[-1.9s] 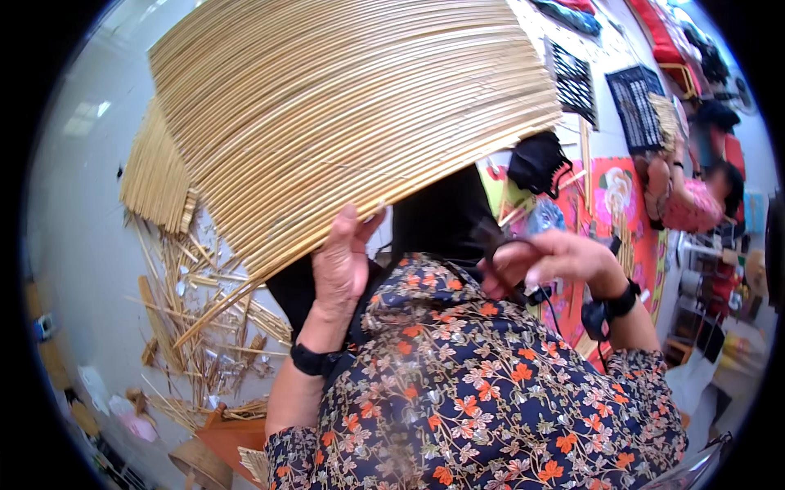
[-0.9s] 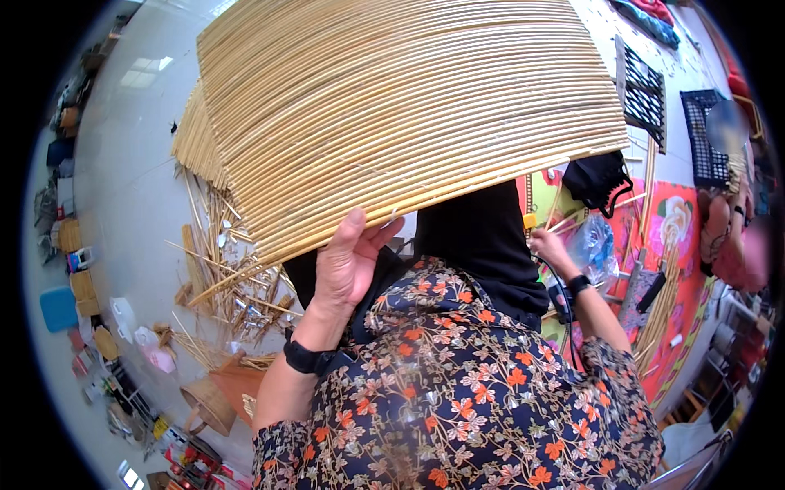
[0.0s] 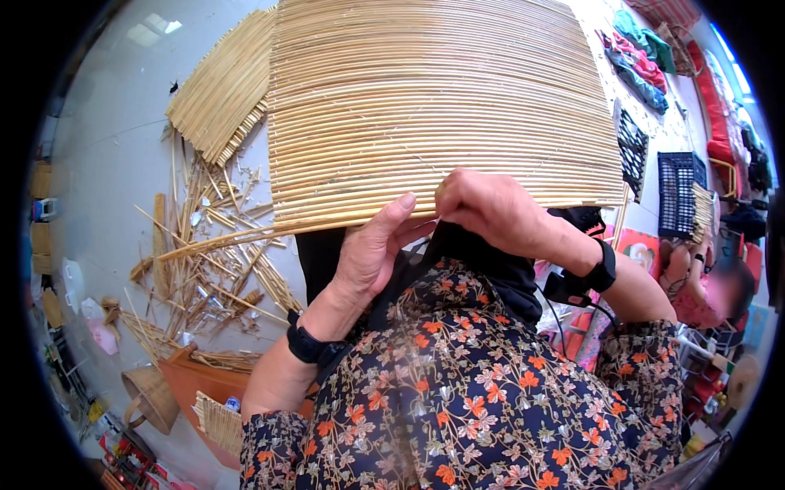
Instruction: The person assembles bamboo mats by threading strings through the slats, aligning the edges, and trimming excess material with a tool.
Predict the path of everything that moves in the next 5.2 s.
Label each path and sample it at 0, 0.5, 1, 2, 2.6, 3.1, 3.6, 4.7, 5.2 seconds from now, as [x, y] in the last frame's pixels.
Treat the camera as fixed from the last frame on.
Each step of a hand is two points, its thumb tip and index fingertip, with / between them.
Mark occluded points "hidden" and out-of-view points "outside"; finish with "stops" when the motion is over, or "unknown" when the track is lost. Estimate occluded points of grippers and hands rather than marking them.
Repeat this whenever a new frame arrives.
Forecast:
stitched bamboo slat mat: [435, 104] [449, 44] [448, 101] [429, 118] [425, 124] [425, 122] [417, 123] [419, 130] [419, 132]
needle with white string: [423, 162] hidden hidden [436, 118] [439, 123] [467, 122] [461, 134] [464, 147] [462, 151]
left hand: [403, 199]/[418, 186] [401, 198]/[413, 186] [402, 189]/[411, 180] [380, 234]/[389, 208] [376, 237]/[396, 226] [385, 221]/[398, 213] [375, 231]/[388, 224] [375, 252]/[396, 236] [374, 254]/[398, 236]
right hand: [448, 223]/[449, 212] [354, 149]/[358, 157] unknown

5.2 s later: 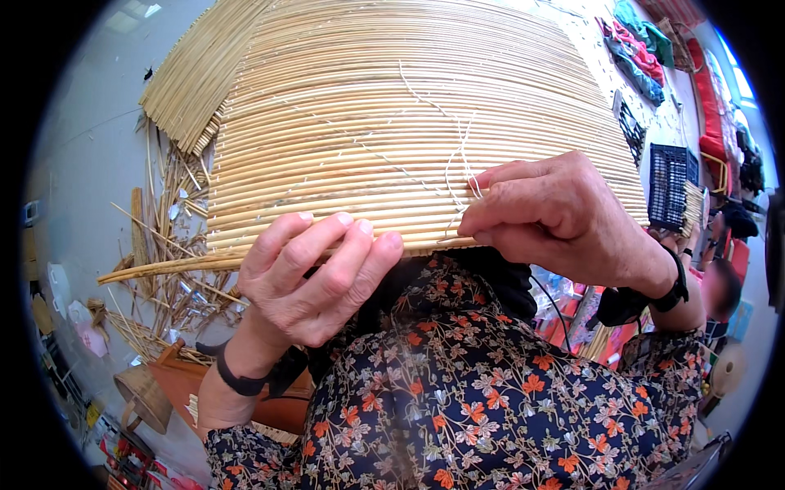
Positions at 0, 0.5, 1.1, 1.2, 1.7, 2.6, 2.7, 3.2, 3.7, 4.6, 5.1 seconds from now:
stitched bamboo slat mat: [413, 122] [411, 122] [407, 123] [406, 124] [383, 110] [386, 141] [391, 146] [406, 153] [406, 153] [411, 156] [415, 157]
needle with white string: [464, 147] [463, 146] [461, 147] [460, 148] hidden hidden hidden [418, 132] [425, 132] [426, 137] [426, 140]
left hand: [364, 259]/[391, 241] [366, 260]/[392, 242] [369, 260]/[388, 242] [365, 257]/[389, 241] [350, 192]/[372, 161] [338, 130]/[363, 103] [344, 128]/[369, 103] [379, 152]/[375, 115] [388, 153]/[380, 126] [395, 156]/[385, 129] [398, 160]/[390, 130]
right hand: [494, 242]/[476, 229] [495, 240]/[476, 226] [494, 235]/[478, 230] [493, 231]/[477, 228] [475, 148]/[463, 155] [429, 104]/[416, 119] [436, 109]/[423, 122] [437, 114]/[426, 128] [445, 125]/[439, 132] [430, 134]/[432, 132] [445, 131]/[444, 126]

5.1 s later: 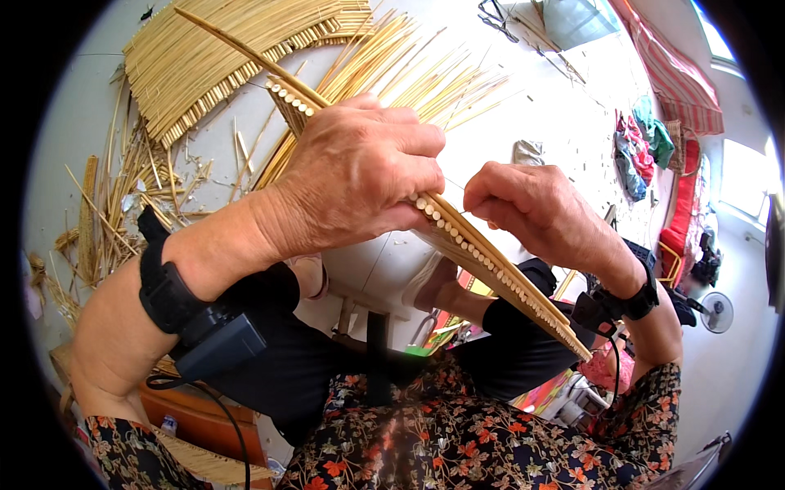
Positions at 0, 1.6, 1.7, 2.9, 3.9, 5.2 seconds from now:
stitched bamboo slat mat: [442, 227] [554, 214] [567, 222] [537, 215] [549, 215] [522, 231]
needle with white string: [459, 213] [527, 203] [527, 203] [460, 205] [462, 301] hidden
left hand: [416, 221]/[427, 191] [465, 252]/[522, 243] [468, 264]/[525, 261] [454, 278]/[476, 277] [460, 287]/[464, 295] [425, 338]/[468, 314]
right hand: [480, 210]/[482, 205] [497, 346]/[483, 324] [497, 338]/[480, 314] [434, 295]/[433, 284] [499, 340]/[498, 341] [496, 297]/[486, 303]

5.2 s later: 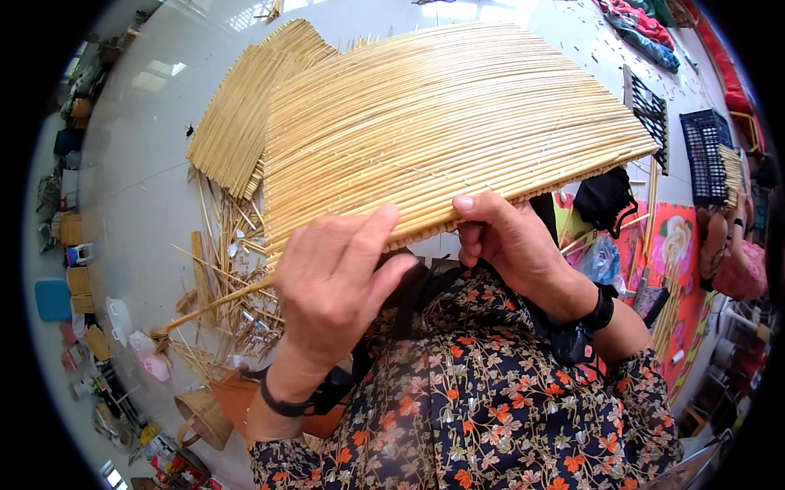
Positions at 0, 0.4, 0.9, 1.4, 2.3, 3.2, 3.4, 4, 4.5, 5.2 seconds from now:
stitched bamboo slat mat: [435, 129] [426, 134] [432, 126] [450, 39] [437, 31] [439, 32] [439, 34] [453, 119] [424, 178] [428, 180]
needle with white string: hidden hidden hidden [398, 139] [347, 106] [347, 108] [347, 110] hidden hidden hidden
left hand: [393, 254]/[389, 214] [374, 250]/[368, 220] [375, 218]/[359, 188] [286, 129]/[252, 106] [270, 117]/[237, 97] [270, 119]/[238, 100] [269, 121]/[238, 102] [363, 263]/[326, 231] [375, 312]/[363, 281] [371, 311]/[369, 288]
right hand: [456, 199]/[463, 212] [457, 196]/[463, 215] [459, 187]/[444, 203] [445, 177]/[431, 167] [383, 123]/[369, 105] [382, 128]/[368, 112] [381, 132]/[367, 114] [445, 244]/[425, 241] [450, 291]/[456, 297] [450, 284]/[465, 303]

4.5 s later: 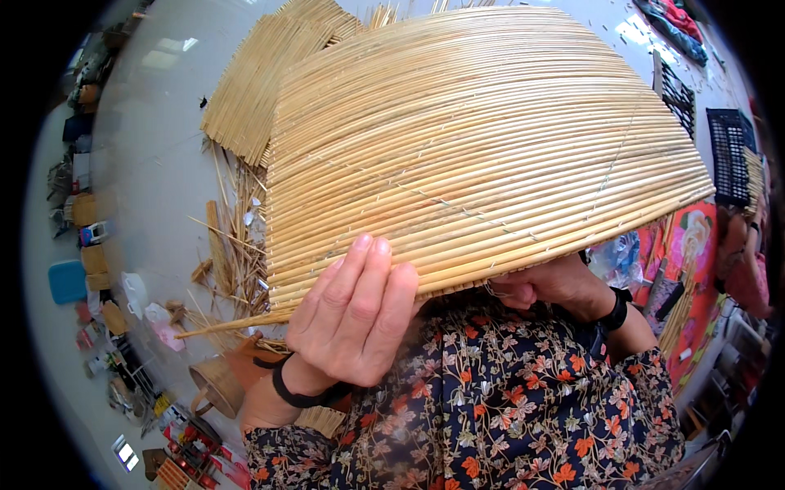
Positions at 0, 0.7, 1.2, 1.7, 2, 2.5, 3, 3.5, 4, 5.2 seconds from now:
stitched bamboo slat mat: [466, 153] [471, 156] [473, 156] [471, 155] [470, 157] [468, 158] [491, 57] [477, 27] [475, 24] outside
needle with white string: hidden hidden hidden hidden hidden hidden [442, 216] [394, 136] [392, 132] [359, 67]
left hand: [408, 290]/[398, 259] [405, 291]/[403, 266] [417, 293]/[409, 265] [414, 285]/[409, 261] [424, 289]/[412, 259] [421, 291]/[408, 259] [330, 189]/[292, 155] [302, 128]/[269, 101] [297, 129]/[268, 101] [268, 68]/[240, 57]
right hand: [485, 271]/[490, 278] [485, 264]/[499, 285] [480, 259]/[493, 283] [485, 261]/[492, 281] [486, 265]/[495, 286] [485, 263]/[493, 283] [500, 242]/[484, 248] [435, 132]/[409, 143] [432, 127]/[400, 139] [392, 55]/[361, 72]

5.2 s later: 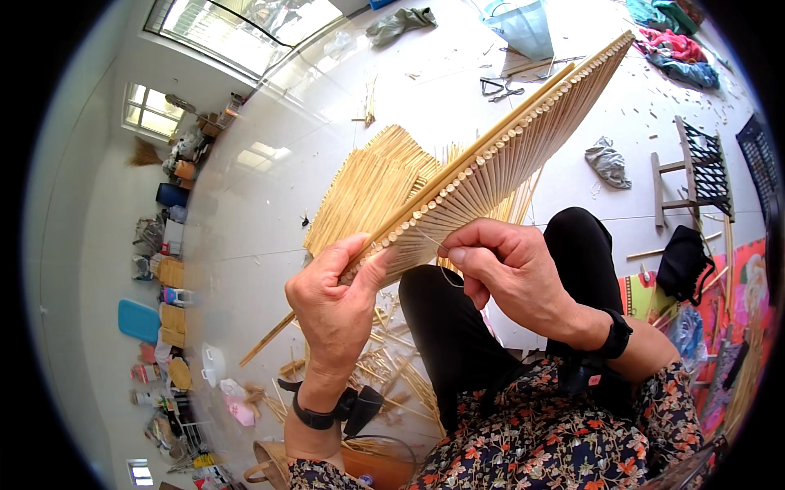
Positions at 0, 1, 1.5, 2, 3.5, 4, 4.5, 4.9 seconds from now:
stitched bamboo slat mat: [485, 174] [506, 278] [495, 301] [493, 298] [509, 284] stops
left hand: [387, 252]/[366, 238] [452, 373]/[436, 350] [456, 393]/[447, 374] [451, 390]/[448, 376] [468, 375]/[461, 356] [471, 375]/[466, 357] [475, 371]/[471, 355] [476, 370]/[473, 354]
right hand: [456, 250]/[441, 258] [511, 355]/[515, 362] [514, 385]/[531, 404] [510, 378]/[521, 402] [523, 370]/[519, 366] [526, 366]/[525, 365] [533, 358]/[523, 353] [531, 349]/[521, 344]

